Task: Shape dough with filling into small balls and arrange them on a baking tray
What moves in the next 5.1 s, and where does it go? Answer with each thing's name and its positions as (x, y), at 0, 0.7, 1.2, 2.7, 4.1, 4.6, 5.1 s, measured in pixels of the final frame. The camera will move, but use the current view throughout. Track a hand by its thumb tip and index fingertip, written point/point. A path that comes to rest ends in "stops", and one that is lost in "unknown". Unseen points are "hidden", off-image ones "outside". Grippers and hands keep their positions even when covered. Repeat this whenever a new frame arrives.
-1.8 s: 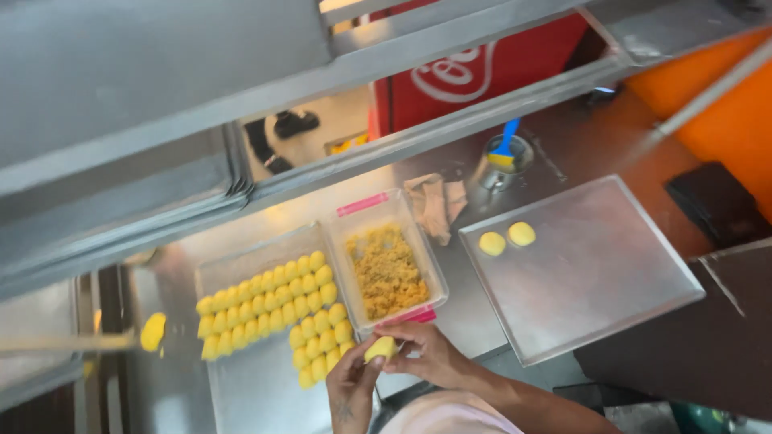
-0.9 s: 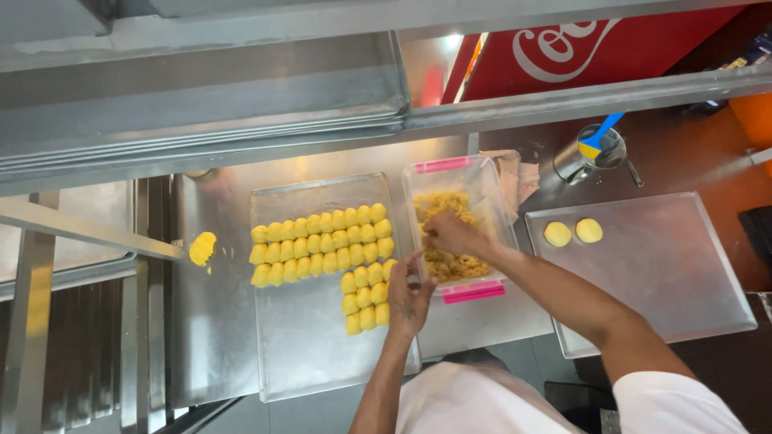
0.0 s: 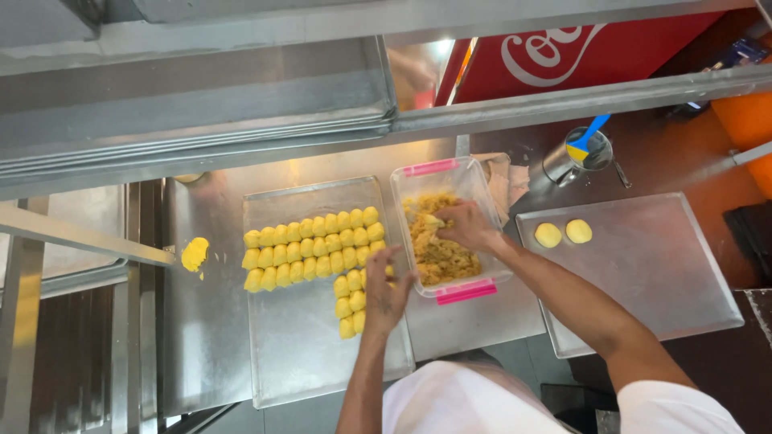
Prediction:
yellow dough ball: (432, 223) (461, 214) (461, 219) (509, 308) (705, 256) (615, 226) (615, 226)
left hand: (419, 271)/(399, 245) (462, 226)/(461, 198) (458, 237)/(464, 198) (506, 321)/(511, 307) (565, 315)/(576, 314) (578, 303)/(584, 297) unknown
right hand: (437, 233)/(438, 222) (475, 212)/(477, 207) (470, 222)/(474, 216) (530, 321)/(524, 314) (721, 264)/(746, 248) (636, 247)/(656, 229) (665, 218)/(645, 207)

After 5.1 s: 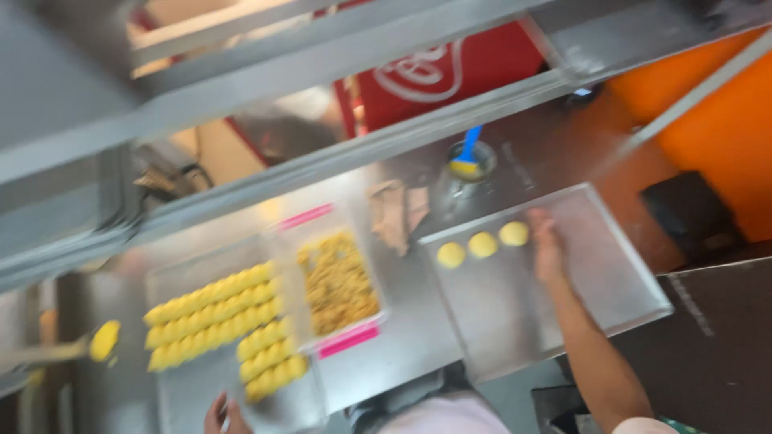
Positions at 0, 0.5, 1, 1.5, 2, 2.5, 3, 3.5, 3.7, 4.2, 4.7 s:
yellow dough ball: hidden (241, 350) (303, 367) (287, 398) (296, 353) (304, 316) (311, 286) (331, 278) (323, 284) (325, 281) (328, 272)
right hand: (547, 228)/(533, 218) (478, 338)/(478, 328) (299, 383)/(300, 357) (290, 407)/(291, 392) (306, 284)/(308, 281) (329, 306)/(326, 294) (318, 297)/(320, 291) (327, 294)/(333, 273) (325, 289)/(329, 272) (329, 283)/(334, 268) (331, 269)/(338, 265)

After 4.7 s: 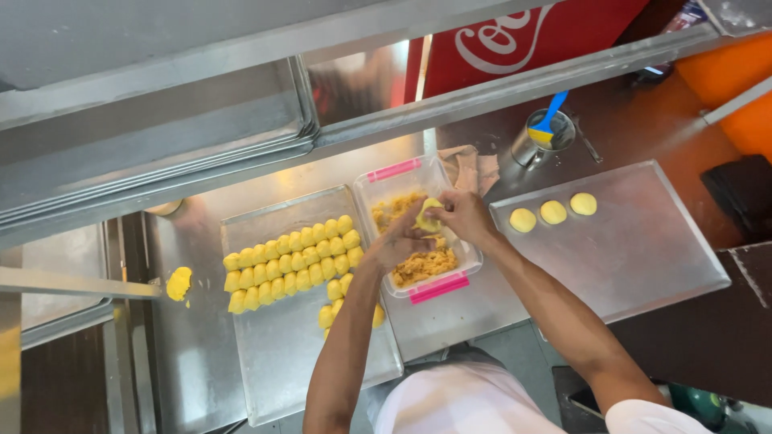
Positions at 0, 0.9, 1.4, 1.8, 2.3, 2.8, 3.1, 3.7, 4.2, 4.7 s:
yellow dough ball: (428, 215) (398, 210) (381, 213) (376, 221) (412, 229) (404, 234) (416, 247) (454, 260) (587, 302) (554, 296)
left hand: (433, 243)/(423, 199) (410, 238)/(392, 196) (395, 238)/(373, 201) (392, 246)/(370, 208) (420, 251)/(407, 216) (403, 235)/(399, 219) (411, 250)/(408, 228) (443, 274)/(451, 239) (583, 307)/(594, 291) (546, 339)/(542, 308)
right hand: (431, 212)/(437, 209) (431, 237)/(438, 236) (432, 242)/(431, 243) (420, 237)/(412, 234) (420, 234)/(413, 222) (431, 241)/(422, 232) (433, 236)/(425, 230) (452, 285)/(467, 240) (573, 321)/(593, 294) (556, 304)/(554, 300)

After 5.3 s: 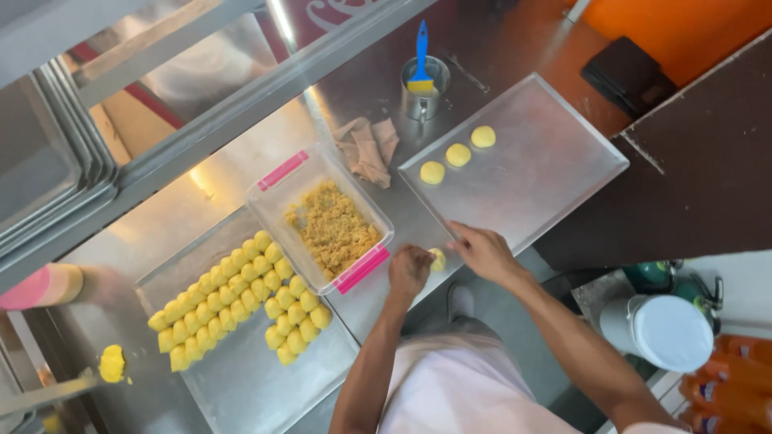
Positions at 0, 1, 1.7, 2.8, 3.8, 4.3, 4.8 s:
yellow dough ball: (435, 258) (432, 256) (419, 279) (508, 120) (513, 110) stops
beige cloth: (367, 148) (367, 148) (367, 148) (367, 148) (367, 148) (363, 151) (373, 170)
left hand: (434, 256)/(431, 256) (427, 247)/(412, 244) (413, 285)/(408, 272) (502, 139)/(496, 115) (474, 40)/(442, 29) (379, 107)/(366, 111) (393, 136)/(378, 129)
right hand: (452, 244)/(447, 222) (429, 243)/(441, 225) (430, 284)/(419, 271) (512, 122)/(502, 107) (536, 19)/(481, 47) (370, 104)/(372, 109) (446, 120)/(448, 123)

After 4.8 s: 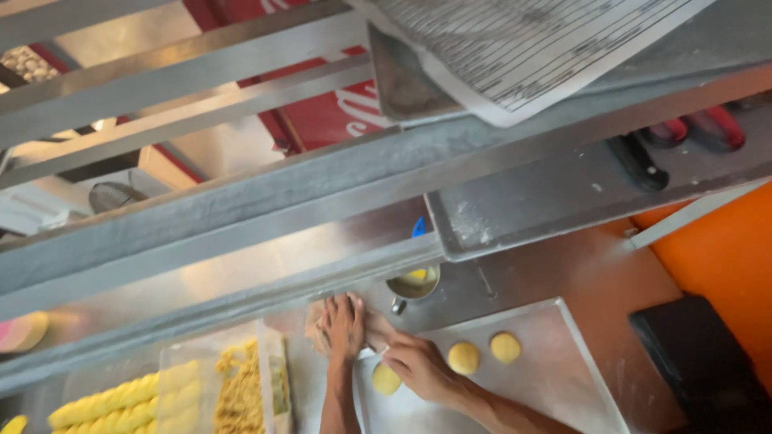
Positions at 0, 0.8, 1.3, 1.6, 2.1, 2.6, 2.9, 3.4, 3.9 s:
beige cloth: (338, 325) (332, 324) (308, 340) (308, 346) (308, 347) (345, 313) (329, 321) (329, 313) (329, 313)
left hand: (359, 310)/(350, 294) (342, 304)/(336, 297) (340, 303)/(332, 296) (332, 312)/(321, 303) (333, 304)/(321, 292) (360, 310)/(350, 299) (342, 355)/(341, 341) outside outside
right hand: (387, 352)/(385, 358) (569, 234)/(575, 226) (608, 264)/(616, 254) (605, 276)/(616, 266) (563, 207)/(579, 195) (538, 250)/(559, 231) (437, 411)/(468, 382) outside outside

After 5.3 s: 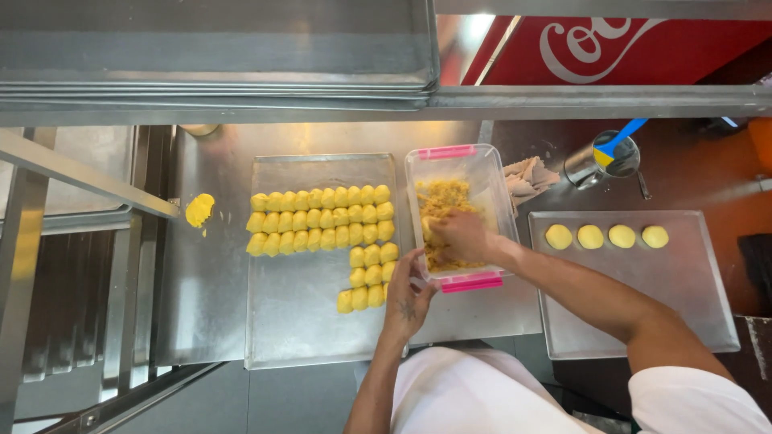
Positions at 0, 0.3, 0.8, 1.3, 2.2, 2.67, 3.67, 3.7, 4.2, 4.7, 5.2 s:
yellow dough ball: (429, 224) (447, 217) (485, 202) (472, 205) (541, 251) (522, 296) (523, 306) (522, 310) (511, 303) stops
left hand: (443, 281)/(422, 250) (435, 277)/(412, 244) (477, 176)/(496, 184) (472, 223)/(472, 181) (521, 267)/(542, 233) (530, 300)/(532, 297) (513, 315)/(513, 304) (513, 315)/(515, 303) (511, 300)/(503, 289) (467, 317)/(467, 302) (508, 305)/(508, 297)
right hand: (436, 246)/(432, 229) (439, 232)/(447, 229) (489, 207)/(493, 195) (481, 203)/(483, 203) (538, 281)/(550, 252) (539, 310)/(532, 290) (523, 319)/(523, 317) (526, 318)/(526, 316) (556, 287)/(562, 270) (545, 292)/(536, 285) (529, 307)/(527, 295)

